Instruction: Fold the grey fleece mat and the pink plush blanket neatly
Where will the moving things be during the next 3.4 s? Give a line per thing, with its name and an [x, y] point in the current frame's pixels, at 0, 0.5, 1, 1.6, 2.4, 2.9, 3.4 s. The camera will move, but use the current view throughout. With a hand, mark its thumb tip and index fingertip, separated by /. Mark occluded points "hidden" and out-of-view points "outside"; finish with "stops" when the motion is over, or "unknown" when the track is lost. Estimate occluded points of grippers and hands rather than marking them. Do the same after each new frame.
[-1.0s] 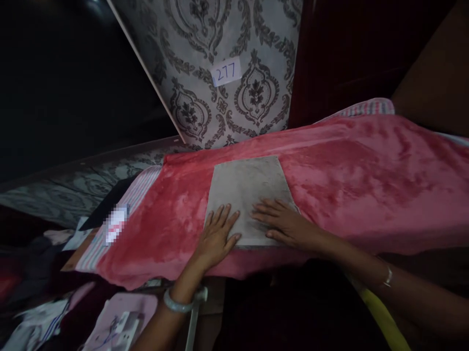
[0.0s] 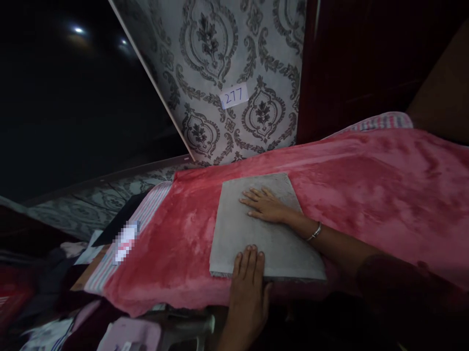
left hand: [259, 282]/[265, 254] [241, 242]/[245, 223] [246, 230]/[239, 213] [255, 190]/[248, 181] [224, 210]/[219, 201] [222, 242]/[216, 231] [237, 257]/[236, 246]
right hand: [247, 215]/[239, 202] [268, 304]/[241, 287] [257, 210]/[251, 196] [261, 192]/[260, 182] [263, 193]/[261, 183] [299, 273]/[282, 246] [323, 245]/[319, 220]

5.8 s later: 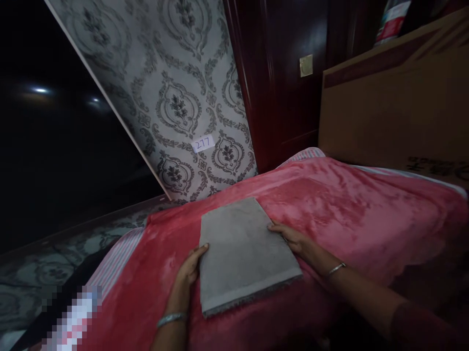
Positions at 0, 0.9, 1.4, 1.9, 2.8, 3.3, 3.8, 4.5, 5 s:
grey fleece mat: [242, 253] [240, 226] [310, 179] [442, 193] hidden hidden hidden hidden hidden
right hand: [267, 231]/[259, 222] [266, 232]/[263, 229] [344, 210]/[325, 193] outside unknown

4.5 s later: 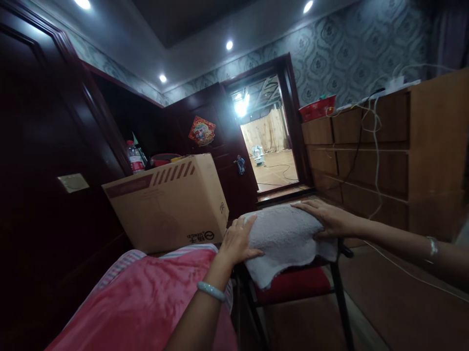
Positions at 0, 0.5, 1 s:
left hand: [262, 255]/[256, 215] outside/[202, 338] unknown
right hand: [312, 235]/[291, 205] [311, 239]/[286, 211] outside

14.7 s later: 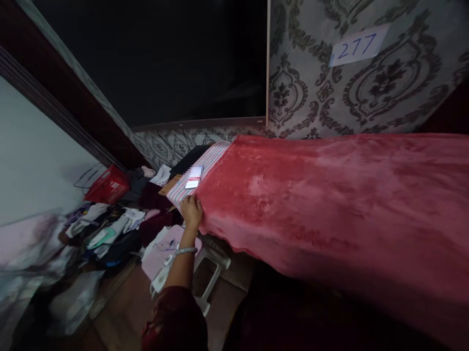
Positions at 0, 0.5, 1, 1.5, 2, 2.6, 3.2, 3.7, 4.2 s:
pink plush blanket: [341, 200] [341, 203] [332, 203] [341, 196] [341, 198] [341, 189] [335, 189] [335, 189] [327, 192]
left hand: [197, 199]/[195, 193] [201, 194]/[198, 188] [214, 170]/[212, 166] [217, 163]/[212, 157] [223, 157]/[218, 151] [216, 151]/[213, 147] [210, 151]/[209, 151] [212, 152]/[210, 151] unknown

